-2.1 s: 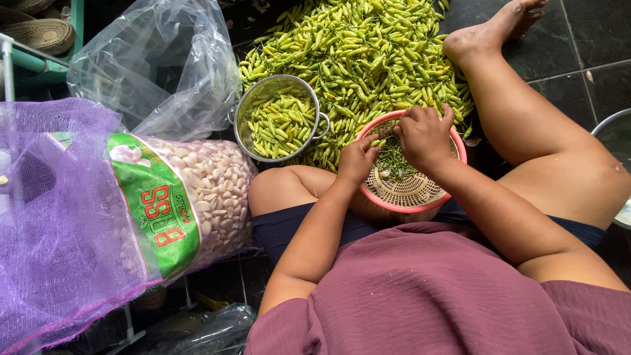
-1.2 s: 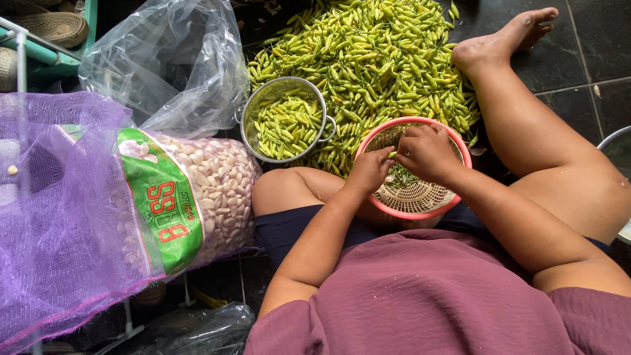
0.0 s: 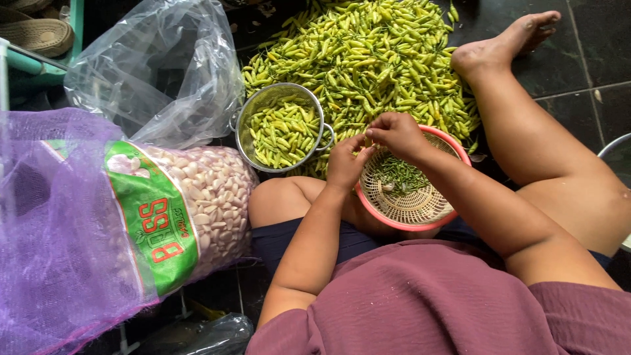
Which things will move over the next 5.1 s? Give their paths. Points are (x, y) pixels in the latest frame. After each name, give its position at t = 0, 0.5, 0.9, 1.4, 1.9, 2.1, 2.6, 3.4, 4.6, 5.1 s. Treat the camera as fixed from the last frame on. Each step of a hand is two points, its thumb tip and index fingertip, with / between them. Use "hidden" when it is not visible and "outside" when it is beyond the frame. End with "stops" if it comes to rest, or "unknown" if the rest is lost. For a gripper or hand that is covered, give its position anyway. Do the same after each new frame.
green chili pepper: (367, 140) (370, 140) (382, 140) (375, 136) (356, 153) (353, 154) hidden hidden hidden hidden
green chili pepper: hidden (411, 139) (387, 190) (387, 190) (387, 190) (383, 162) hidden hidden hidden hidden
left hand: (377, 151)/(369, 137) (376, 143)/(379, 137) (382, 145)/(384, 140) (381, 143)/(378, 137) (354, 136)/(358, 134) (350, 137)/(356, 135) (304, 121)/(271, 116) (357, 146)/(358, 135) (318, 131)/(288, 117) (364, 137)/(350, 125)
right hand: (369, 135)/(370, 133) (408, 138)/(405, 141) (403, 153)/(396, 142) (389, 180)/(393, 165) (393, 198)/(390, 190) (390, 168)/(393, 167) (349, 107)/(346, 106) (380, 137)/(379, 138) (379, 126)/(378, 124) (370, 130)/(372, 127)

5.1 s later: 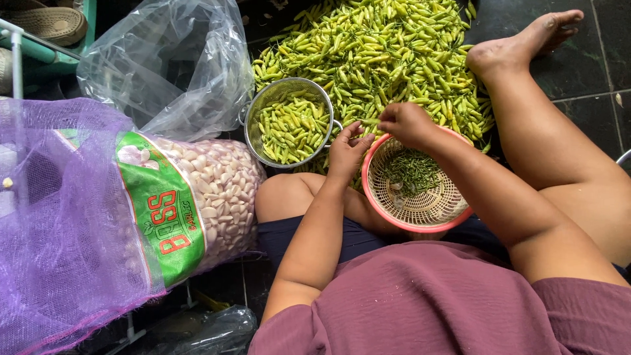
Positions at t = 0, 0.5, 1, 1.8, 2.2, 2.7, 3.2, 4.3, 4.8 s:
green chili pepper: (370, 122) (368, 157) hidden hidden hidden hidden hidden hidden hidden
left hand: (375, 136)/(360, 123) (368, 146)/(368, 145) (353, 131)/(350, 135) (379, 138)/(377, 134) (374, 140)/(378, 139) (380, 140)/(373, 132) (353, 135)/(348, 129) (359, 138)/(355, 130) (370, 141)/(367, 138)
right hand: (380, 129)/(382, 126) (396, 163)/(397, 164) (363, 119)/(369, 113) (382, 148)/(380, 143) (404, 158)/(405, 157) (392, 111)/(393, 108) (415, 143)/(409, 143) (538, 35)/(542, 24) (401, 140)/(412, 139)

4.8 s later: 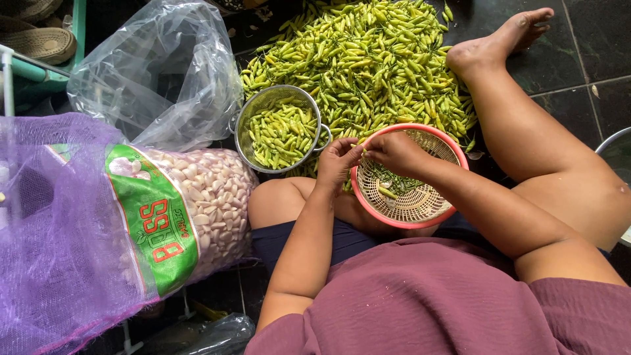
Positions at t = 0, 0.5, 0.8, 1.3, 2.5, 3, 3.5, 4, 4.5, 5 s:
green chili pepper: (387, 192) (387, 192) (387, 192) (365, 158) hidden hidden hidden hidden hidden hidden
green chili pepper: (359, 146) (311, 138) (311, 153) hidden hidden hidden hidden hidden hidden hidden
green chili pepper: hidden hidden hidden hidden hidden hidden (345, 123) (351, 144) (345, 149) hidden
left hand: (359, 150)/(356, 147) (315, 137)/(315, 135) (305, 143)/(308, 137) (356, 146)/(363, 149) (350, 143)/(345, 140) (318, 139)/(319, 136) (336, 137)/(328, 131) (348, 142)/(351, 144) (354, 143)/(353, 142) (373, 153)/(373, 147)
right hand: (390, 147)/(400, 146) (395, 181)/(396, 179) (382, 188)/(386, 188) (376, 169)/(375, 164) (355, 151)/(360, 153) (357, 135)/(357, 125) (351, 126)/(355, 123) (357, 144)/(357, 143) (370, 145)/(369, 140) (386, 138)/(386, 138)

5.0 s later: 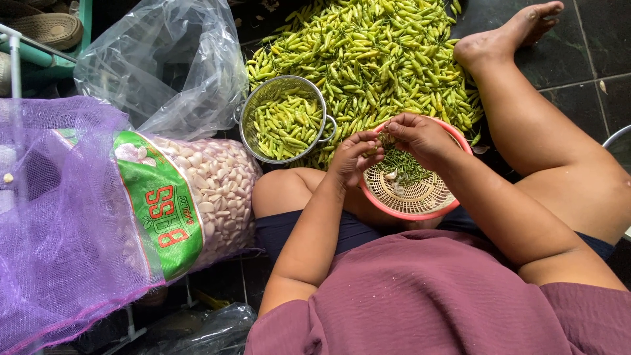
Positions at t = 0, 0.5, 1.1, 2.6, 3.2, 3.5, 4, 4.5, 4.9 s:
green chili pepper: hidden hidden hidden hidden hidden (367, 102) (374, 136) (384, 154) (344, 128)
left hand: (375, 141)/(375, 135) (391, 163)/(390, 164) (336, 131)/(324, 116) (386, 150)/(382, 146) (334, 129)/(320, 113) (356, 134)/(344, 119) (377, 145)/(377, 137) (388, 162)/(388, 154) (347, 136)/(347, 129)
right hand: (388, 126)/(388, 125) (395, 144)/(397, 142) (376, 97)/(381, 89) (386, 160)/(391, 167) (365, 102)/(373, 93) (365, 109)/(371, 100) (382, 135)/(384, 131) (392, 152)/(390, 146) (400, 147)/(394, 147)

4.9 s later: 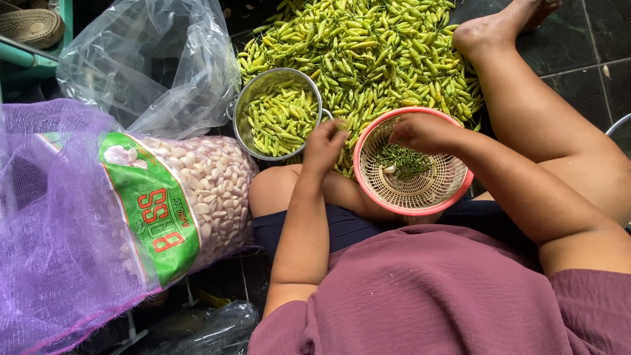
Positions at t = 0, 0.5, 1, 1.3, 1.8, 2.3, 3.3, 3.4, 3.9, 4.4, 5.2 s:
green chili pepper: hidden hidden (367, 130) (376, 140) hidden hidden hidden hidden hidden hidden hidden
green chili pepper: hidden hidden hidden hidden hidden (389, 98) (370, 132) (365, 133) (383, 149) hidden hidden
left hand: (345, 133)/(345, 126) (332, 127)/(322, 112) (372, 136)/(370, 131) (387, 147)/(382, 139) (322, 123)/(305, 112) (346, 124)/(337, 112) (374, 131)/(373, 132) (372, 130)/(371, 131) (389, 154)/(387, 144) (312, 119)/(291, 101) (377, 138)/(366, 134)
right hand: (400, 143)/(394, 143) (376, 99)/(373, 95) (371, 128)/(370, 124) (385, 137)/(385, 134) (399, 138)/(400, 139) (393, 102)/(396, 102) (380, 148)/(384, 140) (383, 147)/(384, 141) (396, 138)/(397, 141) (393, 94)/(401, 92) (386, 150)/(388, 153)

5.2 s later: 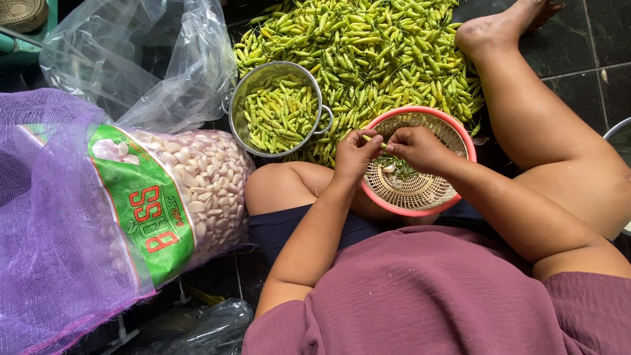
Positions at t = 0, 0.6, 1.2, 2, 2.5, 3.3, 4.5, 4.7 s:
green chili pepper: hidden hidden (365, 123) (395, 151) hidden hidden hidden hidden
green chili pepper: hidden hidden hidden hidden hidden hidden (362, 127) (372, 140)
left hand: (381, 138)/(369, 134) (336, 122)/(335, 117) (362, 118)/(360, 120) (405, 156)/(398, 151) (307, 117)/(294, 105) (349, 116)/(344, 110) (363, 123)/(360, 122) (371, 131)/(370, 133)
right hand: (389, 151)/(391, 154) (370, 110)/(373, 105) (371, 133)/(371, 131) (406, 148)/(405, 147) (397, 143)/(402, 142) (365, 114)/(366, 118) (371, 133)/(372, 131) (381, 148)/(380, 149)

